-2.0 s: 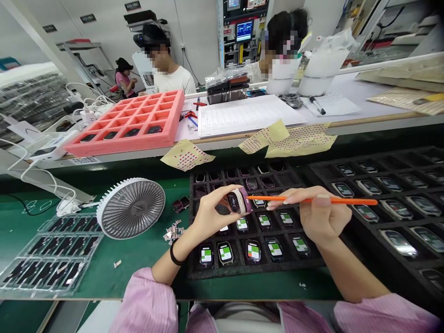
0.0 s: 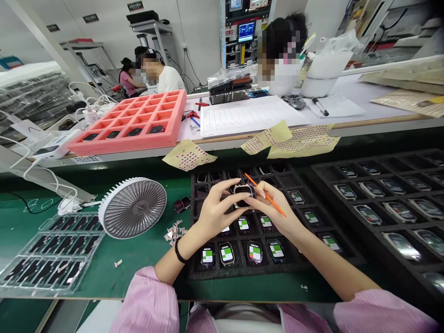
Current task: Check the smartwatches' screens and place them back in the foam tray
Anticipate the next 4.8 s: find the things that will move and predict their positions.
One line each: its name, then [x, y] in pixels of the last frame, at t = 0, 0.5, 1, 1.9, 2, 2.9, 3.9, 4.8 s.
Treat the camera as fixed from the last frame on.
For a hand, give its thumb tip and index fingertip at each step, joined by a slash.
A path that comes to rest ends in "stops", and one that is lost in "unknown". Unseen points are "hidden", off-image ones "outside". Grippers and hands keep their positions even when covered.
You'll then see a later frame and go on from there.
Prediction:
orange stick tool: [265, 195] [276, 190] [284, 183] [306, 169] [291, 176] [262, 193] [266, 184] [276, 183]
white smartwatch: [241, 193] [230, 190] [219, 185] hidden hidden [200, 205] hidden hidden
purple smartwatch: [250, 191] [255, 190] [264, 186] [289, 179] stops
purple smartwatch: hidden [240, 203] [240, 203] [240, 203] [240, 203] [236, 193] [232, 192] [231, 191]
white smartwatch: [262, 202] [262, 202] [262, 202] [262, 202] [262, 202] [258, 202] [251, 190] [261, 187]
left hand: [245, 207]/[248, 195] [237, 200]/[229, 181] [224, 196]/[217, 179] [221, 203]/[222, 199] [234, 205]/[234, 201] [237, 204]/[236, 191] [239, 192]/[233, 186] [235, 209]/[231, 182]
right hand: [246, 198]/[265, 199] [258, 190]/[273, 195] [266, 184]/[281, 190] [285, 173]/[300, 175] [276, 180]/[283, 183] [255, 193]/[251, 195] [253, 190]/[247, 182] [261, 204]/[254, 183]

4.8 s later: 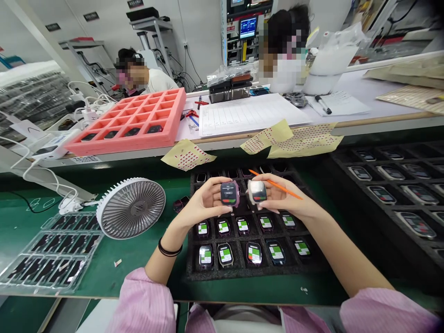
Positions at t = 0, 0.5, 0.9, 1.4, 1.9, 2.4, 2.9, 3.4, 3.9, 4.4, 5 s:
orange stick tool: [275, 184] [270, 186] stops
left hand: [233, 211]/[230, 183] [236, 200]/[232, 182] [232, 190]/[231, 182] [229, 185]/[231, 188] [235, 197]/[231, 184] [236, 192]/[231, 192] [239, 198]/[232, 190] [235, 193]/[232, 187] [234, 192]/[233, 186] [234, 190]/[231, 191] [238, 195]/[232, 190]
right hand: [260, 206]/[253, 184] [252, 202]/[249, 183] [250, 196]/[247, 182] [253, 185]/[248, 185] [250, 197]/[249, 183] [249, 188]/[250, 188] [247, 198]/[247, 188] [250, 192]/[247, 185] [252, 188]/[248, 183] [251, 186]/[249, 186] [249, 191]/[249, 187]

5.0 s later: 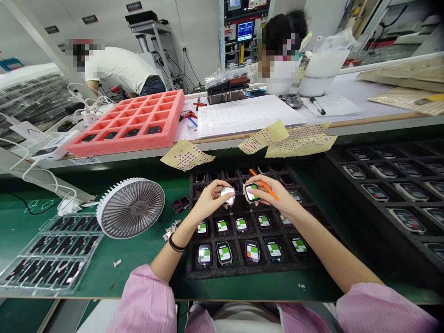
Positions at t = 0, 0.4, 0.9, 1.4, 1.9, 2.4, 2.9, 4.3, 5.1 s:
orange stick tool: [264, 184] [264, 183] [263, 185] [262, 186] [264, 183] [265, 182] [266, 182] [261, 199] [313, 204]
purple smartwatch: [228, 194] [231, 192] [228, 191] [227, 194] [229, 188] [227, 189] [228, 188] [240, 210] [235, 203]
white smartwatch: [252, 192] [252, 190] [247, 189] [248, 193] [250, 189] [251, 188] [251, 187] [249, 207] [244, 201]
left hand: [236, 193]/[230, 189] [232, 190]/[233, 185] [233, 189]/[232, 185] [234, 188]/[229, 188] [234, 193]/[230, 182] [229, 184]/[229, 182] [232, 189]/[229, 182] [245, 216]/[250, 197] [241, 213]/[242, 190]
right hand: [247, 190]/[247, 186] [246, 194]/[247, 183] [248, 188]/[243, 180] [245, 191]/[244, 186] [247, 189]/[247, 182] [249, 187]/[247, 182] [250, 184]/[248, 179] [246, 215]/[235, 197] [305, 192]/[276, 204]

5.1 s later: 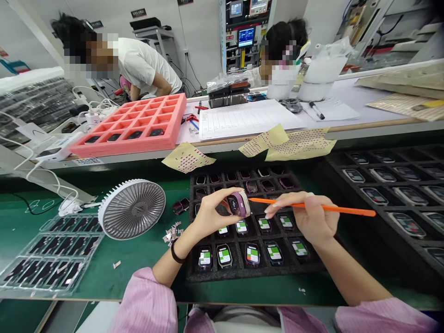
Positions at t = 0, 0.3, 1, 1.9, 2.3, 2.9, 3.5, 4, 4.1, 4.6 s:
orange stick tool: [312, 206] [309, 209] [317, 220] [288, 190] [300, 192] [298, 189] [273, 184] [261, 185] stops
purple smartwatch: [236, 204] [236, 205] [239, 208] hidden hidden [220, 207] [220, 207] hidden hidden hidden
white smartwatch: [245, 203] [245, 204] [248, 206] [234, 203] [236, 204] stops
purple smartwatch: hidden hidden hidden hidden [278, 202] [279, 199] [229, 190] stops
white smartwatch: [296, 198] [296, 198] [296, 198] [296, 198] [296, 198] [302, 200] [274, 195] [247, 197] [246, 196] [247, 193]
left hand: [242, 215]/[243, 192] [244, 217]/[243, 192] [246, 220]/[245, 194] [235, 212]/[232, 198] [261, 208]/[254, 198] [280, 208]/[277, 196] [236, 195]/[229, 181] [231, 191]/[230, 187] stops
right hand: [305, 195]/[276, 206] [298, 197]/[270, 210] [301, 208]/[268, 218] [279, 183]/[270, 191] [295, 192]/[294, 195] [290, 189]/[288, 192] [270, 186]/[265, 182] [248, 184]/[244, 187] [247, 188]/[243, 187] [248, 191]/[243, 186]

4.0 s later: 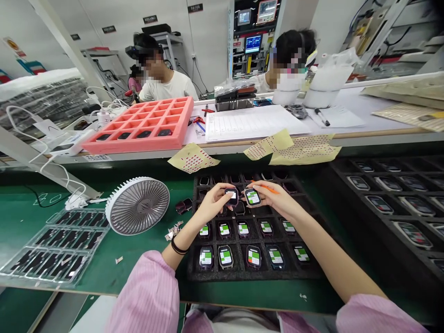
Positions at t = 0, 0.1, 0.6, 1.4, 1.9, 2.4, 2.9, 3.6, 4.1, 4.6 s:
orange stick tool: [265, 188] [263, 188] [266, 189] [285, 187] [264, 185] [266, 186] [266, 186] [267, 186] [266, 187] [263, 190]
purple smartwatch: [231, 196] [232, 196] [232, 194] [219, 200] [230, 192] [231, 193] [230, 197] [232, 197] [232, 198] [229, 195]
white smartwatch: [253, 197] [251, 197] [251, 196] [275, 196] [252, 191] [253, 191] [255, 195] [256, 193] [256, 194] [251, 194]
left hand: [236, 192]/[234, 189] [237, 195]/[235, 189] [236, 192]/[235, 187] [217, 220]/[219, 186] [237, 198]/[233, 186] [233, 191]/[234, 186] [231, 187]/[233, 190] [234, 190]/[234, 191] [237, 194]/[235, 192] [238, 196]/[232, 191]
right hand: [252, 186]/[248, 189] [252, 189]/[247, 189] [252, 193]/[247, 187] [279, 210]/[264, 184] [250, 202]/[247, 183] [254, 191]/[248, 184] [255, 187]/[250, 186] [255, 187]/[250, 185] [254, 189]/[251, 187] [253, 199]/[247, 186]

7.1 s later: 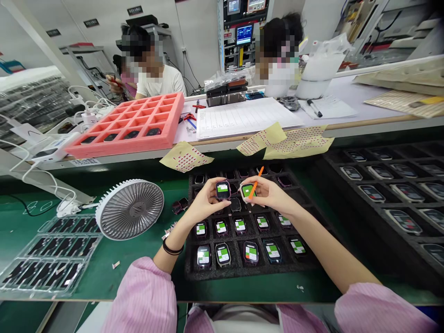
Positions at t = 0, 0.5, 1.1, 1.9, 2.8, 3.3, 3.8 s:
orange stick tool: [256, 182] [254, 187] [250, 193] [250, 198] [310, 211] [308, 212] [304, 208]
purple smartwatch: [223, 191] [226, 192] [233, 203] [235, 207] [233, 205] stops
white smartwatch: [247, 191] [246, 195] [241, 200] stops
left hand: [232, 203]/[226, 182] [232, 202]/[227, 183] [236, 210]/[238, 195] [241, 212]/[244, 197] [238, 217]/[237, 192] [238, 216]/[236, 192] [239, 214]/[237, 190]
right hand: [244, 200]/[242, 187] [244, 189]/[240, 187] [237, 206]/[230, 190] [238, 214]/[231, 194] [290, 207]/[267, 211] [287, 206]/[262, 210] [286, 205]/[261, 209]

